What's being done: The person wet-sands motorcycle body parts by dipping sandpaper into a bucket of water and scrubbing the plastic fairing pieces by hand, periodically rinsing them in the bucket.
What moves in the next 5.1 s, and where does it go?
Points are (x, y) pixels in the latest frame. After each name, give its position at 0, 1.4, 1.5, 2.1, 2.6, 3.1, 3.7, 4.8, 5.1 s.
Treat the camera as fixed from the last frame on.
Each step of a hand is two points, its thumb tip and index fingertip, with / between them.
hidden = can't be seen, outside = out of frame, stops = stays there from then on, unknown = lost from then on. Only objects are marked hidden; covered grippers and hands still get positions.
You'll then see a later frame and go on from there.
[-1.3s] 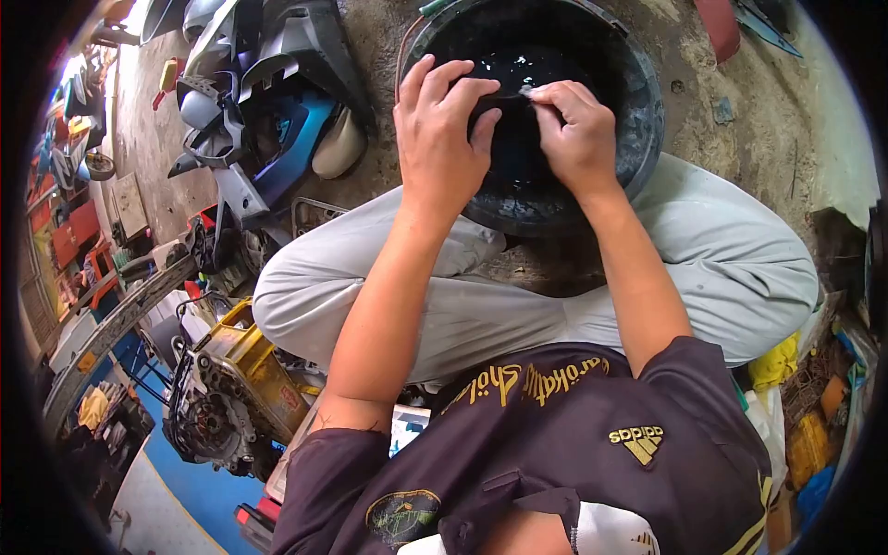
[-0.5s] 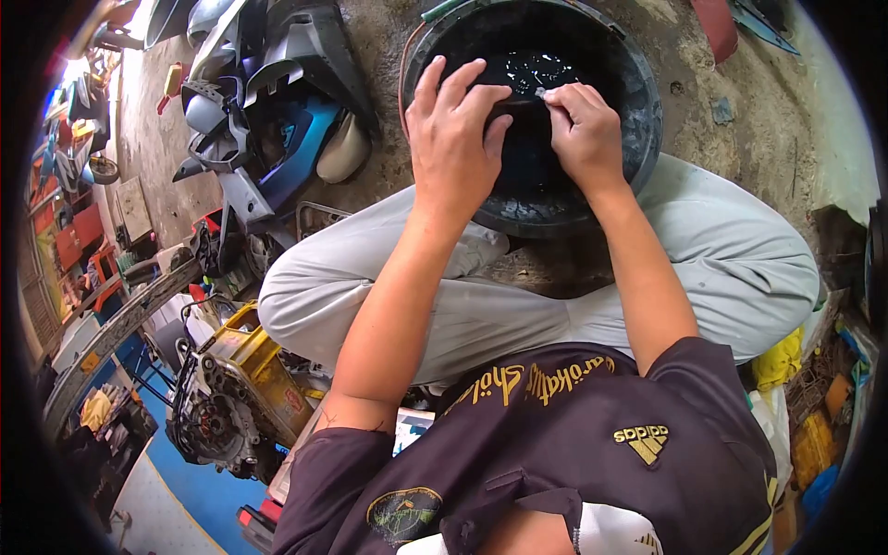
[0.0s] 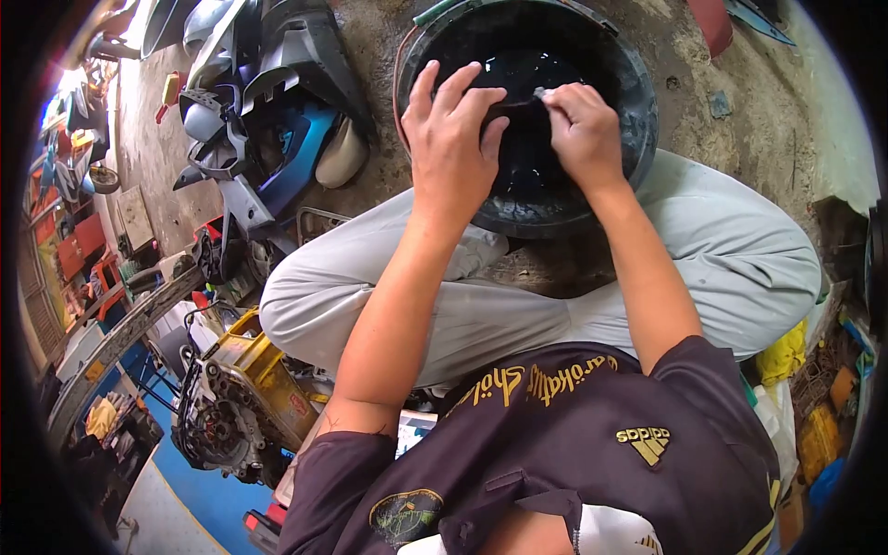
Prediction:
black plastic fairing panel: (522, 125) (529, 144) (530, 146) (519, 151) (518, 162) (519, 168) (517, 165) (519, 179) (518, 179)
small folded piece of sandpaper: (540, 93) (528, 156) (558, 130) (527, 152) (532, 162) (527, 167) (538, 162) (532, 174) (532, 175)
left hand: (496, 122)/(498, 94) (507, 170)/(505, 129) (497, 168)/(498, 128) (475, 167)/(478, 115) (480, 182)/(491, 127) (482, 182)/(494, 126) (482, 181)/(492, 126) (491, 188)/(501, 138) (488, 184)/(495, 135)
right hand: (551, 102)/(549, 97) (554, 161)/(544, 155) (574, 142)/(567, 131) (543, 162)/(539, 153) (547, 167)/(527, 128) (544, 171)/(524, 134) (548, 168)/(526, 135) (545, 178)/(513, 151) (547, 178)/(516, 149)

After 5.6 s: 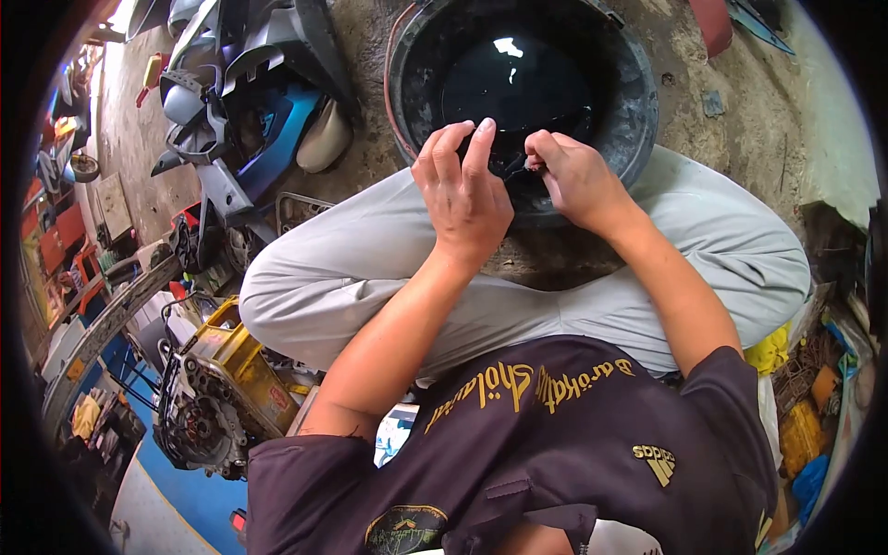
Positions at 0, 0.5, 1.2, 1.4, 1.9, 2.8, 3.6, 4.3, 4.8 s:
black plastic fairing panel: (519, 164) (514, 160) (513, 149) (513, 150) (511, 153) (510, 154) (537, 141) (538, 141) (586, 157)
small folded piece of sandpaper: (531, 162) (520, 169) (535, 156) (533, 161) (528, 164) (525, 165) (595, 106) (636, 75) (675, 85)
left hand: (480, 169)/(483, 117) (479, 171)/(469, 116) (478, 167)/(452, 109) (478, 169)/(451, 108) (476, 166)/(455, 105) (478, 168)/(457, 104) (472, 130)/(465, 77) (494, 155)/(472, 103) (524, 186)/(520, 169)
right hand: (543, 163)/(533, 149) (539, 174)/(531, 159) (540, 157)/(544, 139) (529, 164)/(533, 146) (529, 166)/(534, 149) (528, 165)/(536, 149) (601, 105)/(594, 94) (637, 75)/(634, 64) (674, 84)/(668, 73)

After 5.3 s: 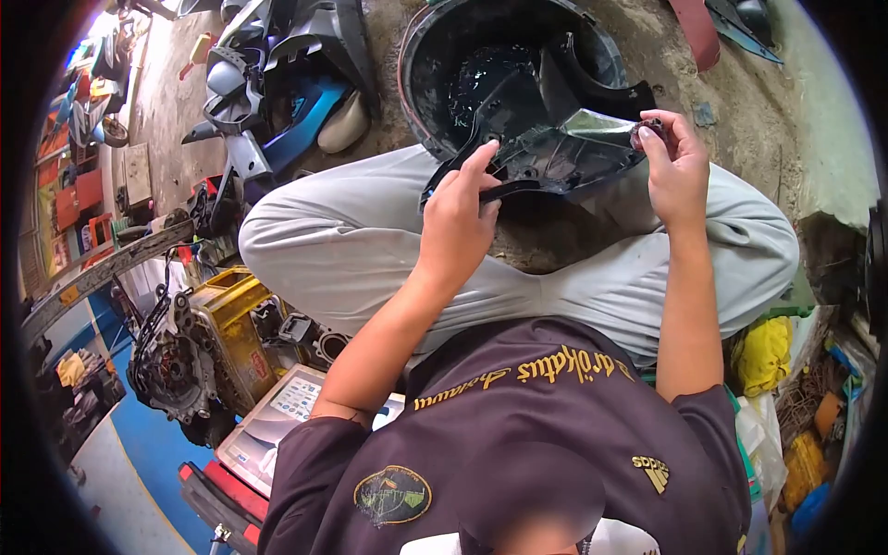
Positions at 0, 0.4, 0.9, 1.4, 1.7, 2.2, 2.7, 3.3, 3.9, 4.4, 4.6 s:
black plastic fairing panel: (548, 139) (547, 129) (562, 127) (563, 141) (549, 132) (558, 93) (629, 115) (562, 118) (506, 93) (490, 90) (481, 97)
small folded piece of sandpaper: (649, 130) (616, 159) (661, 136) (644, 144) (609, 142) (681, 125) (672, 88) (657, 43) (592, 2) (539, 48) (535, 95)
left hand: (494, 201)/(492, 142) (492, 202)/(491, 136) (503, 188)/(515, 164) (510, 165)/(528, 140) (497, 165)/(522, 141) (497, 129)/(501, 106) (555, 161)/(564, 152) (507, 179)/(511, 155) outside outside outside/(445, 6)
right hand: (643, 128)/(639, 118) (611, 161)/(610, 148) (664, 134)/(664, 126) (633, 145)/(635, 136) (604, 145)/(602, 131) (683, 118)/(683, 107) (705, 115)/(699, 104) (646, 35)/(642, 28) outside (531, 51)/(527, 24) (529, 99)/(524, 80)

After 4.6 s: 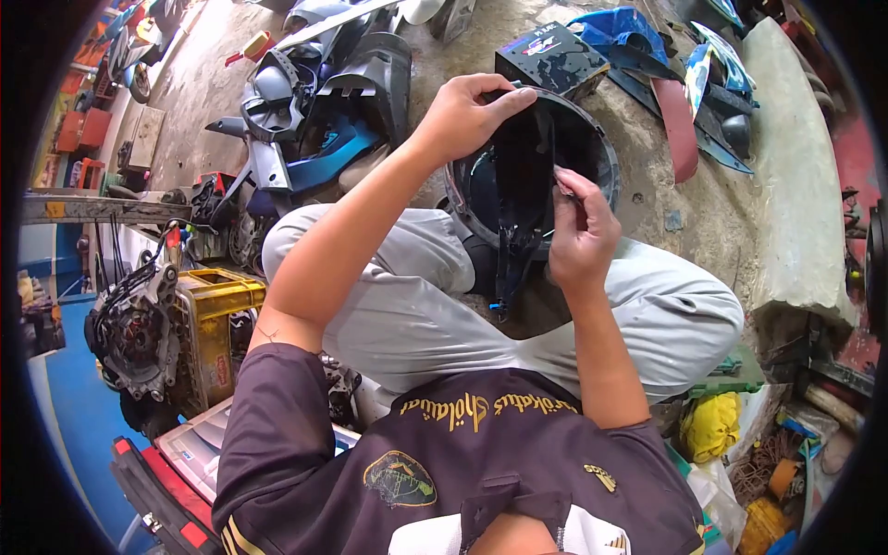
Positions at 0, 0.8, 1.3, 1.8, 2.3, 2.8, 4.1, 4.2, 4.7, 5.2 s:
black plastic fairing panel: (524, 180) (522, 186) (534, 196) (530, 200) (535, 189) (525, 128) (579, 157) (575, 158) (568, 164) (530, 178)
small folded piece of sandpaper: (565, 187) (548, 185) (558, 164) (550, 167) (560, 181) (631, 153) (626, 168) (616, 168) (619, 168) (621, 214)
left hand: (527, 95)/(518, 107) (511, 115)/(510, 128) (528, 131)/(532, 131) (515, 162)/(529, 149) (512, 144)/(519, 132) (444, 81)/(446, 79) (586, 136)/(567, 110) (591, 128)/(569, 105) (583, 119)/(564, 105) (525, 81)/(542, 102)
right hand: (560, 189)/(560, 176) (544, 194)/(545, 174) (563, 187)/(555, 164) (560, 196)/(547, 170) (571, 208)/(556, 185) (633, 167)/(630, 149) (626, 171)/(623, 161) (618, 170)/(614, 160) (620, 171)/(615, 159) (618, 218)/(614, 203)

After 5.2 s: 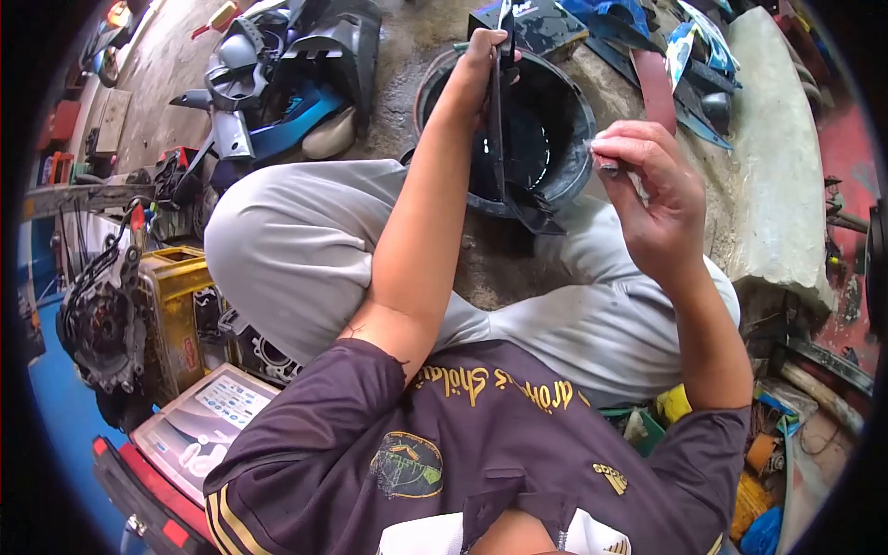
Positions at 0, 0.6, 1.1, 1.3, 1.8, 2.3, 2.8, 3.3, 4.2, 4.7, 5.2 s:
black plastic fairing panel: (502, 132) (478, 129) (482, 113) (477, 125) (512, 135) (516, 130) (531, 135) (530, 138) (533, 136) (534, 136) (541, 124)
small folded piece of sandpaper: (605, 161) (484, 81) (471, 98) (464, 110) (462, 125) (563, 61) (576, 69) (595, 61) (609, 59) (603, 75) (586, 95)
left hand: (500, 32)/(517, 55) (496, 97)/(503, 62) (494, 42)/(524, 49) (506, 51)/(534, 64) (549, 69)/(568, 92) (551, 74)/(566, 79) (566, 61)/(590, 80) (576, 72)/(598, 79) (581, 69)/(600, 73) (583, 77)/(600, 70) (583, 84)/(595, 49)
right hand: (601, 166)/(598, 148) (509, 123)/(491, 95) (501, 127)/(475, 95) (499, 138)/(468, 102) (497, 148)/(478, 130) (581, 85)/(576, 64) (597, 101)/(585, 78) (612, 88)/(606, 66) (621, 89)/(615, 67) (618, 105)/(612, 80) (606, 134)/(595, 106)

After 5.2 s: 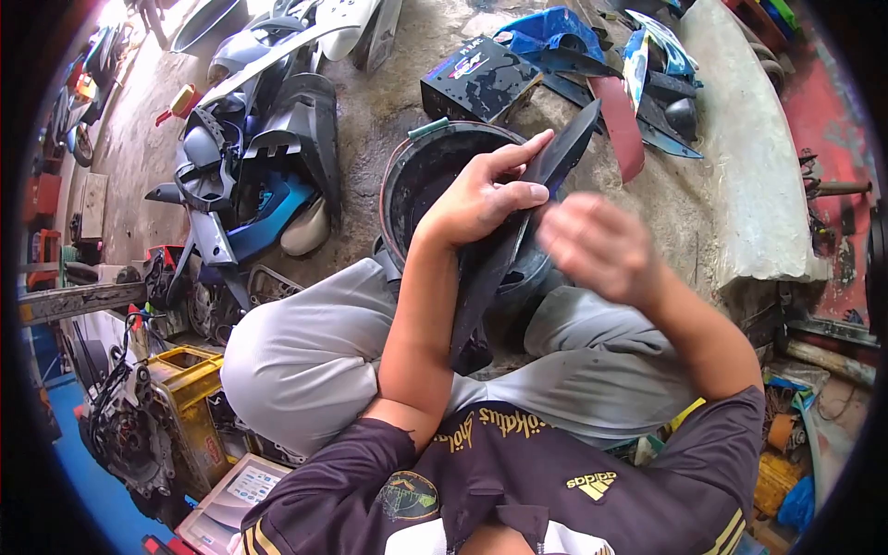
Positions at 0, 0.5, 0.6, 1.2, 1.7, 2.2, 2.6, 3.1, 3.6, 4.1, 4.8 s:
black plastic fairing panel: (502, 243) (504, 235) (512, 217) (492, 196) (505, 177) (479, 180) (471, 180) (466, 180) (472, 179) (464, 174) (464, 164)
left hand: (540, 196)/(550, 138) (541, 191)/(539, 132) (537, 179)/(521, 114) (481, 134)/(404, 110) (454, 132)/(425, 129) (433, 165)/(415, 164) (431, 181)/(413, 180) (451, 210)/(404, 201) (448, 212)/(411, 227) (447, 224)/(443, 227) (404, 210)/(431, 214)
right hand: (566, 253)/(552, 233) (556, 255)/(543, 239) (587, 185)/(579, 169) (544, 205)/(537, 194) (571, 186)/(558, 178) (533, 210)/(537, 202) (509, 206)/(523, 194) (484, 241)/(482, 243) (520, 202)/(513, 204) (505, 210)/(499, 214) (494, 179)/(513, 191)

